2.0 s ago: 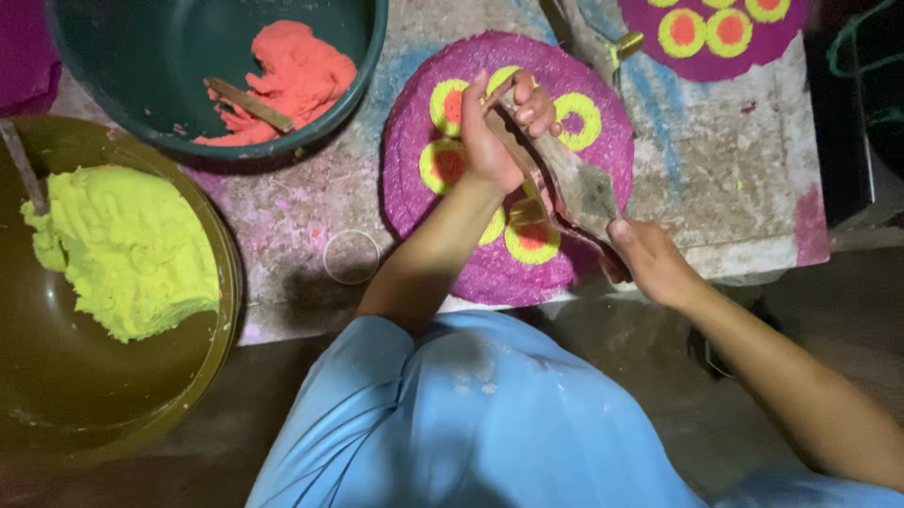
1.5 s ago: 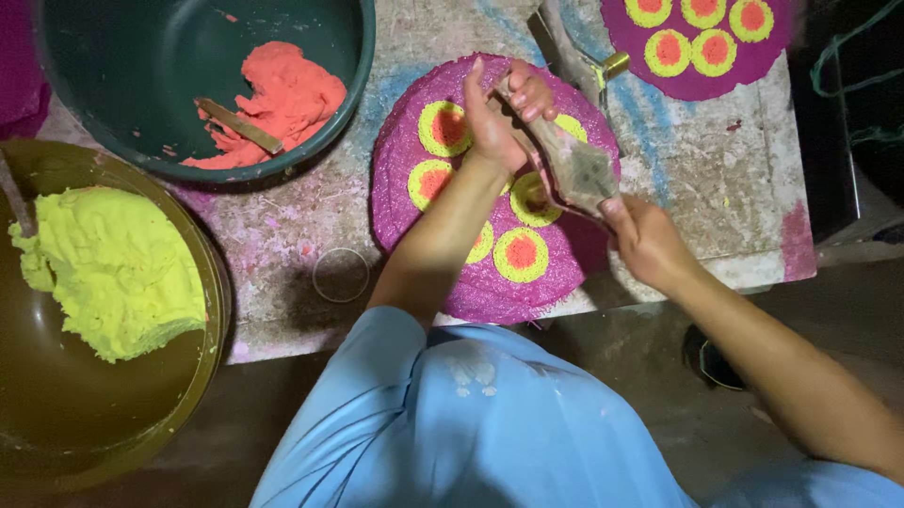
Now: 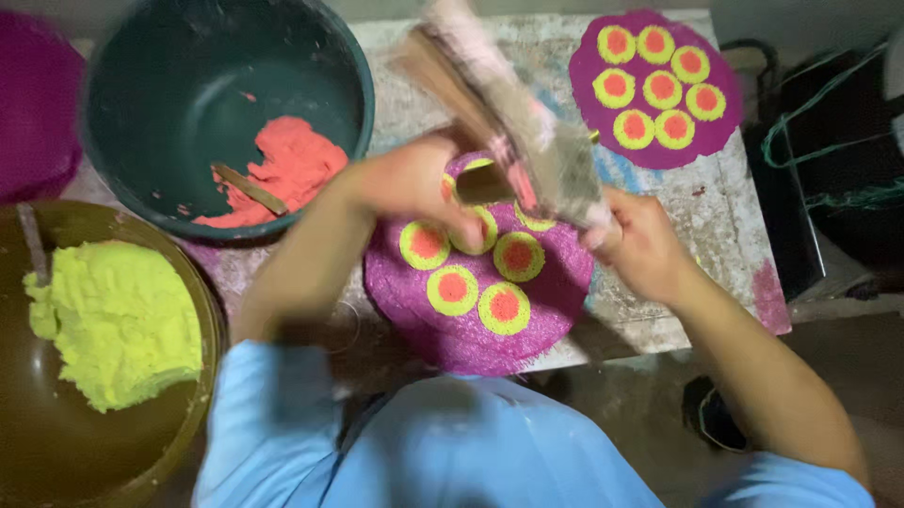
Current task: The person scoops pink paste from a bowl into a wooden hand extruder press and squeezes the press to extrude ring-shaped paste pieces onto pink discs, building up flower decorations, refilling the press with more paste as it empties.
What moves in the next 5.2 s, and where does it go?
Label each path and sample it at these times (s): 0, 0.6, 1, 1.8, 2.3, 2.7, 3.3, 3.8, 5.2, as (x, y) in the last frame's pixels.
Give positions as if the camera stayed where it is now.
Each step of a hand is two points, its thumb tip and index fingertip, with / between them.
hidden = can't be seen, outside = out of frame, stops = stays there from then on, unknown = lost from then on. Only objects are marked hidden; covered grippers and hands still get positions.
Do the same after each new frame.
wooden hand extruder press: (520, 141) (360, 480) (197, 341) (199, 128) (180, 122) (205, 115) (278, 122) (251, 138) (206, 114)
flat spatula with pink paste: (250, 189) (250, 189) (250, 189) (283, 175) (341, 167) (340, 198) (266, 131) (189, 166) (275, 203)
left hand: (506, 195)/(521, 187) (349, 476)/(344, 463) (57, 402)/(148, 368) (234, 157)/(231, 153) (218, 140)/(190, 130) (242, 143)/(245, 146) (281, 166)/(257, 122) (270, 188)/(256, 166) (247, 155)/(193, 105)
right hand: (592, 226)/(581, 225) (410, 470)/(434, 418) (362, 243)/(357, 224) (323, 185)/(328, 181) (382, 178)/(387, 172) (366, 207)/(358, 206) (319, 130)/(313, 118) (312, 139)/(296, 128) (301, 204)/(272, 169)

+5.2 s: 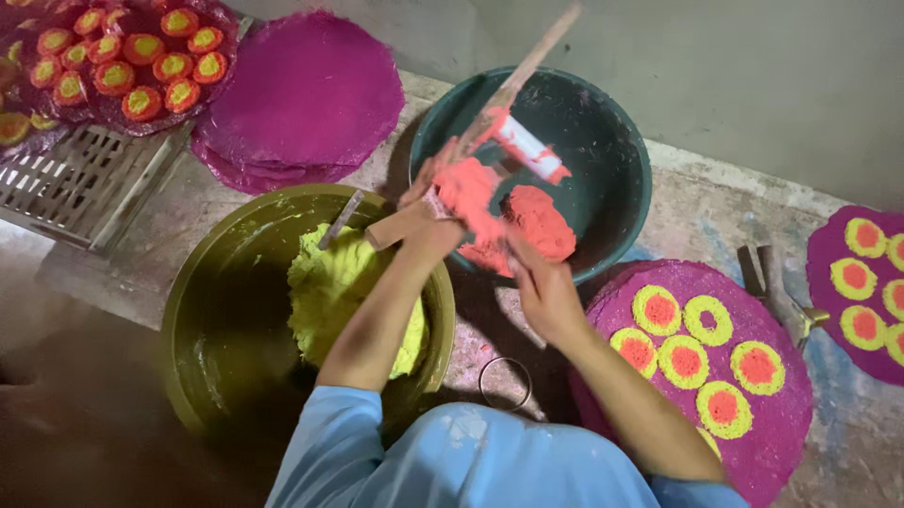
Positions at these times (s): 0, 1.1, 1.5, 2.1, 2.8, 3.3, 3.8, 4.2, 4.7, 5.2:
wooden hand extruder press: (473, 162) (553, 227) (559, 394) (697, 394) (873, 506) (716, 402) (710, 429) (675, 383) (676, 375) (749, 235)
flat spatula with pink paste: (511, 261) (493, 256) stops
pink sheet with yellow flowers: (695, 378) (695, 378) (695, 378) (695, 378) (647, 371) (676, 376) stops
left hand: (482, 203)/(470, 153) (512, 288)/(539, 272) (539, 398)/(542, 364) (641, 401)/(661, 367) (575, 276)/(582, 271) (548, 368)/(508, 315) (617, 325)/(662, 310) (589, 271)/(613, 271) (597, 252)/(636, 263) (552, 341)/(556, 322)
right hand: (518, 266)/(510, 228) (652, 231)/(648, 158) (628, 438)/(644, 379) outside/(678, 421) outside/(763, 496) (739, 502)/(684, 439) (787, 489)/(708, 474) (724, 438)/(678, 432) (714, 422)/(663, 414) (740, 267)/(740, 270)

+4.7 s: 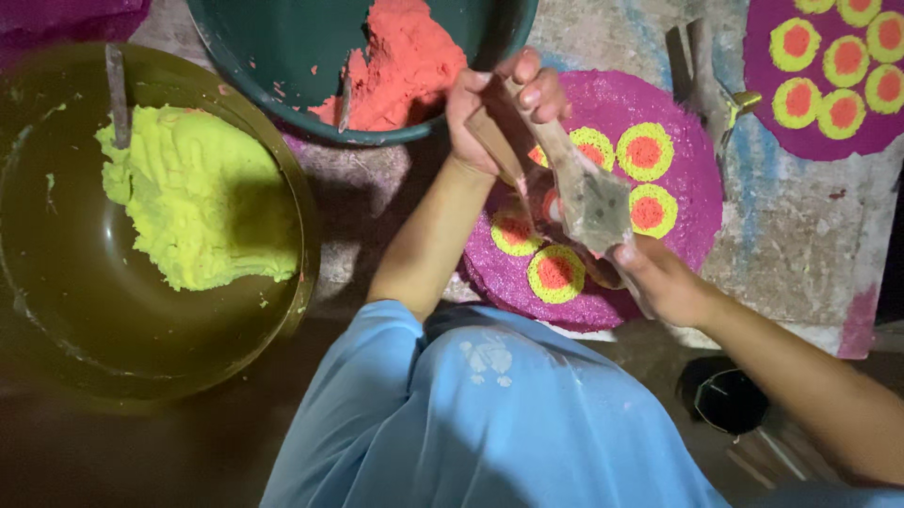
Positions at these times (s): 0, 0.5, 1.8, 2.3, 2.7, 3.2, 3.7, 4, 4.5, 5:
wooden hand extruder press: (579, 200) (674, 1) (599, 23) stops
pink sheet with yellow flowers: (593, 198) (593, 198) (552, 200) (541, 219) (558, 206) (800, 176) (794, 169) (805, 168) (810, 174) (810, 174)
stack of round pink sheets: hidden hidden hidden hidden (560, 228) (560, 228) (560, 228) (578, 228) (568, 192) (564, 211)
left hand: (483, 68)/(529, 72) (464, 192)/(467, 169) (444, 222)/(429, 183) (433, 208)/(422, 188) (474, 166)/(465, 164) (747, 97)/(733, 84) (459, 153)/(438, 108) (457, 269)/(445, 238) (470, 227)/(476, 212) (479, 245)/(483, 216)
right hand: (629, 238)/(588, 240) (668, 52)/(672, 56) (654, 228)/(658, 209) (640, 207)/(652, 205) (674, 201)/(680, 200) outside (692, 233)/(691, 222) (687, 152)/(698, 135) (626, 204)/(624, 183) (619, 27)/outside

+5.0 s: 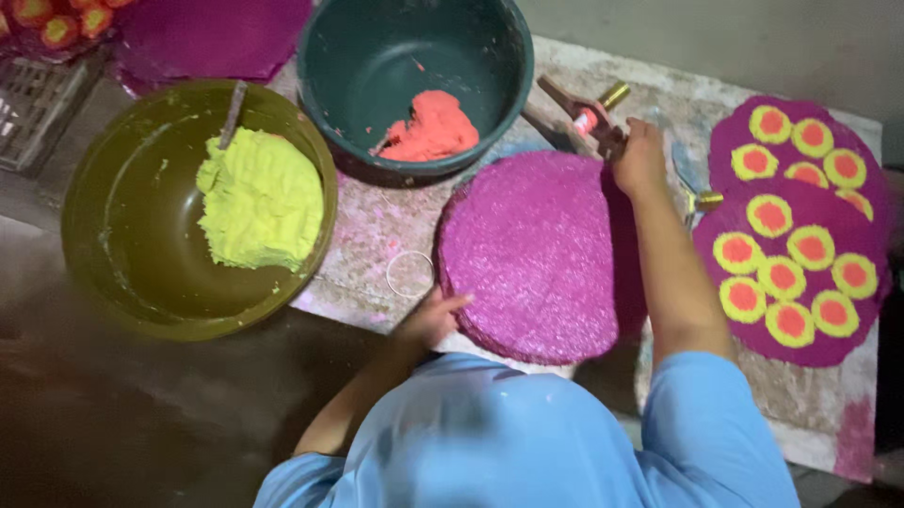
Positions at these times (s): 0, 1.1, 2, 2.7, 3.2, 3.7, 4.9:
wooden hand extruder press: (583, 121) (690, 233) (542, 277) (529, 260) (509, 243) (552, 229) (706, 306)
thin white ring: (411, 274) (408, 259) hidden (502, 282) (502, 282) (502, 282) (511, 256)
stack of round pink sheets: (540, 257) (564, 247) stops
left hand: (472, 294)/(481, 272) (415, 295)/(413, 287) (470, 210)/(490, 185) (457, 190)/(482, 188) (444, 161)/(461, 168) (490, 150)/(529, 153) (474, 291)/(498, 262)
right hand: (608, 137)/(627, 102) (738, 332)/(689, 285) (626, 319)/(604, 370) (589, 299)/(598, 336) (559, 288)/(564, 321) (606, 281)/(609, 289) (708, 402)/(673, 355)

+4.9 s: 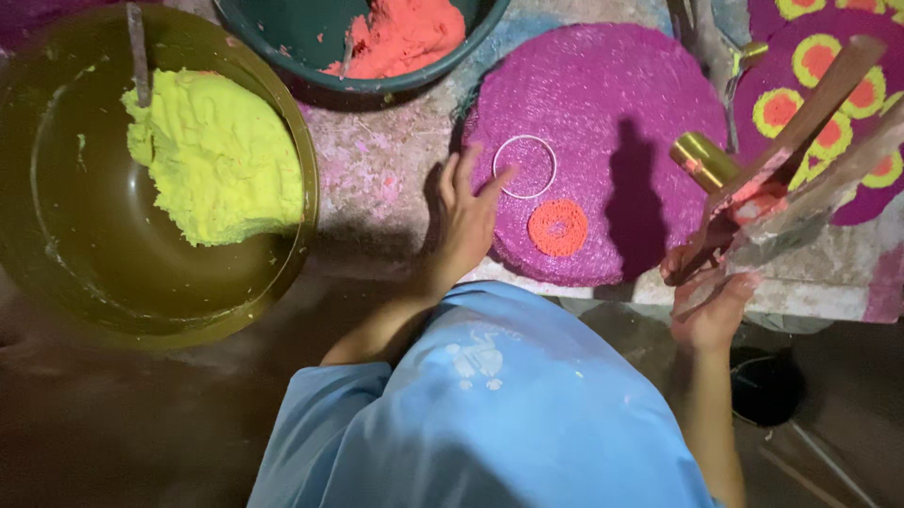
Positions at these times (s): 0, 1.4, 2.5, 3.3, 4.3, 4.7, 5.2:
wooden hand extruder press: (770, 190) (570, 150) (638, 111) (778, 194) (755, 182) (767, 171) (741, 104)
thin white ring: (524, 167) (525, 180) (520, 181) (514, 177) (515, 175) (541, 115) (550, 99)
left hand: (486, 211)/(509, 175) (452, 58)/(476, 83) (521, 206)/(503, 130) (544, 157)/(533, 156) (512, 212)/(510, 129) (537, 160)/(537, 57) (137, 254)/(115, 243)
right hand: (759, 286)/(713, 241) (608, 169)/(622, 179) (682, 183)/(641, 164) (761, 268)/(707, 249) (737, 258)/(690, 245) (747, 251)/(699, 235) (742, 181)/(685, 183)

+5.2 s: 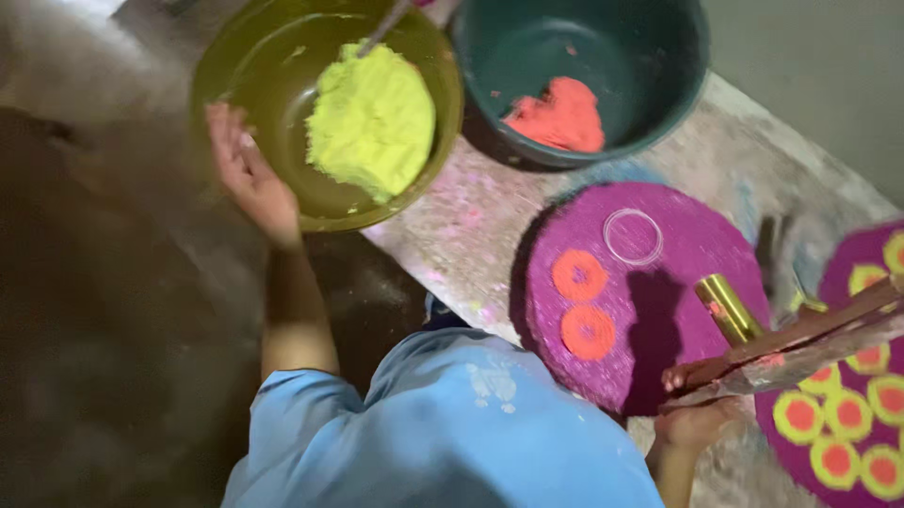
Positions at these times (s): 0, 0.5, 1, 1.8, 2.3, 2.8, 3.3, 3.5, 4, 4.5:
wooden hand extruder press: (777, 346) (591, 152) (362, 247) (466, 121) (477, 84) (486, 64) (492, 54) (510, 27) (523, 53) (524, 82)
flat spatula with pink paste: (511, 113) (511, 113) (511, 113) (537, 137) (548, 147) (652, 91) (596, 41) (573, 81) (578, 118) (519, 105)
left hand: (258, 137)/(251, 121) (280, 202)/(278, 168) (355, 258)/(391, 233) (403, 148)/(440, 144) (452, 129)/(463, 129) (452, 110)/(458, 112) (467, 97)/(477, 102) (501, 78)/(506, 83) (510, 83)/(520, 17) (498, 107)/(509, 102)
right hand: (748, 410)/(696, 384) (582, 228)/(568, 228) (425, 265)/(436, 199) (607, 105)/(590, 81) (550, 176)/(559, 161) (684, 122)/(677, 117) (626, 83)/(621, 35) (581, 94)/(582, 64) (598, 127)/(586, 119) (567, 149)/(560, 114)

